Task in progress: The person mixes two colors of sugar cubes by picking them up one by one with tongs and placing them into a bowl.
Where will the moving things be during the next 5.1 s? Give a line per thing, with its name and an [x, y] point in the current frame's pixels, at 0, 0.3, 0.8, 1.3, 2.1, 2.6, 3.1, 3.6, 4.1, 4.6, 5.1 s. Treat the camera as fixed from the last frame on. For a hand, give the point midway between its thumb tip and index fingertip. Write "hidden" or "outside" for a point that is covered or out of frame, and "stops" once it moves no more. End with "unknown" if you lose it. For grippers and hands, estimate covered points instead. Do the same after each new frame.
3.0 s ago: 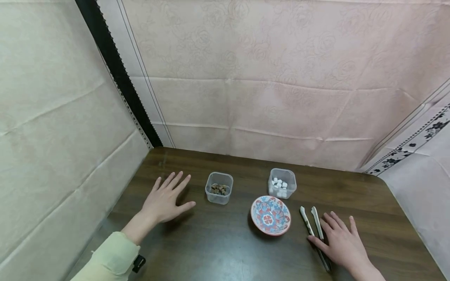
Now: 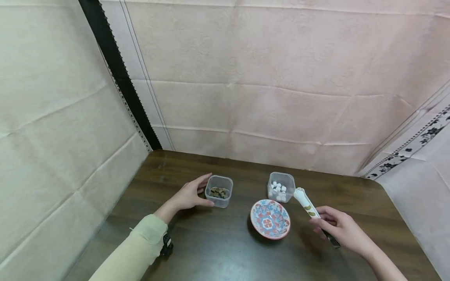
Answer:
white kitchen tongs: [315, 216] [312, 215] [295, 201] [266, 186] [238, 183] [229, 183] [224, 184] [222, 185] [220, 187] [222, 186] [233, 182]
right hand: [310, 216] [308, 217] [294, 206] [268, 194] [240, 186] [230, 185] [227, 185] [225, 185] [224, 184] [226, 186] [234, 185]

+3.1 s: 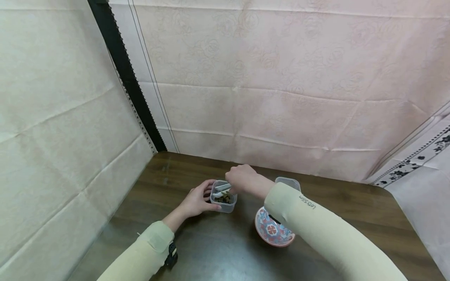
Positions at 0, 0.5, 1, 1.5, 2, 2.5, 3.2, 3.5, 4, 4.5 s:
white kitchen tongs: [228, 188] [226, 189] [225, 190] [226, 190] [237, 186] [251, 186] [291, 205] [290, 211] [290, 211] [272, 192]
right hand: [231, 189] [230, 189] [228, 188] [230, 190] [238, 189] [254, 188] [294, 208] [294, 216] [292, 216] [274, 196]

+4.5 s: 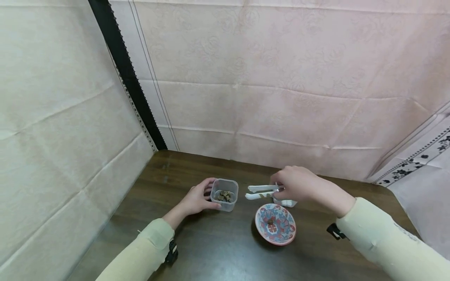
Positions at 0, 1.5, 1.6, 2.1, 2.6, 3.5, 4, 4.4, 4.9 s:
white kitchen tongs: [271, 190] [229, 187] [229, 187] [227, 187] [225, 189] [226, 189] [231, 186] [242, 182] [265, 186]
right hand: [273, 194] [232, 186] [231, 186] [230, 186] [229, 187] [228, 187] [233, 188] [247, 183] [271, 189]

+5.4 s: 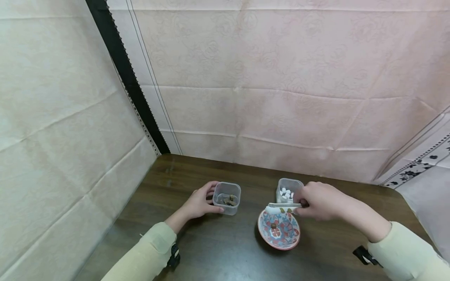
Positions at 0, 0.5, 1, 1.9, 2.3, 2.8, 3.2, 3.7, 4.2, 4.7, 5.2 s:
white kitchen tongs: [290, 207] [289, 217] [288, 216] [263, 191] [250, 184] [241, 187] [238, 189] [234, 193] [231, 195] [233, 192] [244, 187]
right hand: [297, 212] [293, 223] [294, 220] [269, 194] [254, 188] [244, 188] [240, 190] [236, 193] [233, 193] [235, 191] [247, 189]

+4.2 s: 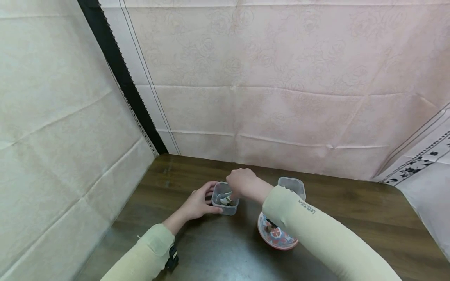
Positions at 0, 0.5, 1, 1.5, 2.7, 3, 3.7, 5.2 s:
white kitchen tongs: [230, 195] [231, 192] [243, 188] [264, 193] [292, 214] [292, 213] [286, 202] [236, 193]
right hand: [232, 193] [234, 191] [246, 189] [270, 195] [297, 219] [297, 218] [292, 207] [240, 192]

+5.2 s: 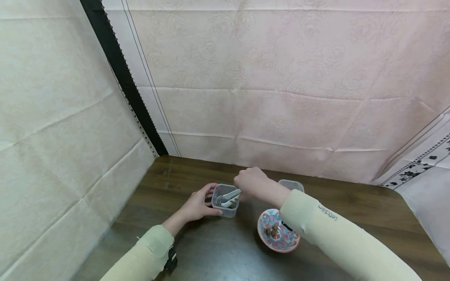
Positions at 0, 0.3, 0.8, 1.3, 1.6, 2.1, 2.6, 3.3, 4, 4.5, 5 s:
white kitchen tongs: [236, 195] [234, 196] [232, 194] [231, 196] [229, 198] [231, 196] [242, 189] [272, 194] [295, 213] [292, 217] [288, 207]
right hand: [240, 194] [237, 194] [236, 191] [234, 195] [232, 197] [235, 195] [246, 191] [276, 198] [300, 216] [296, 222] [293, 210]

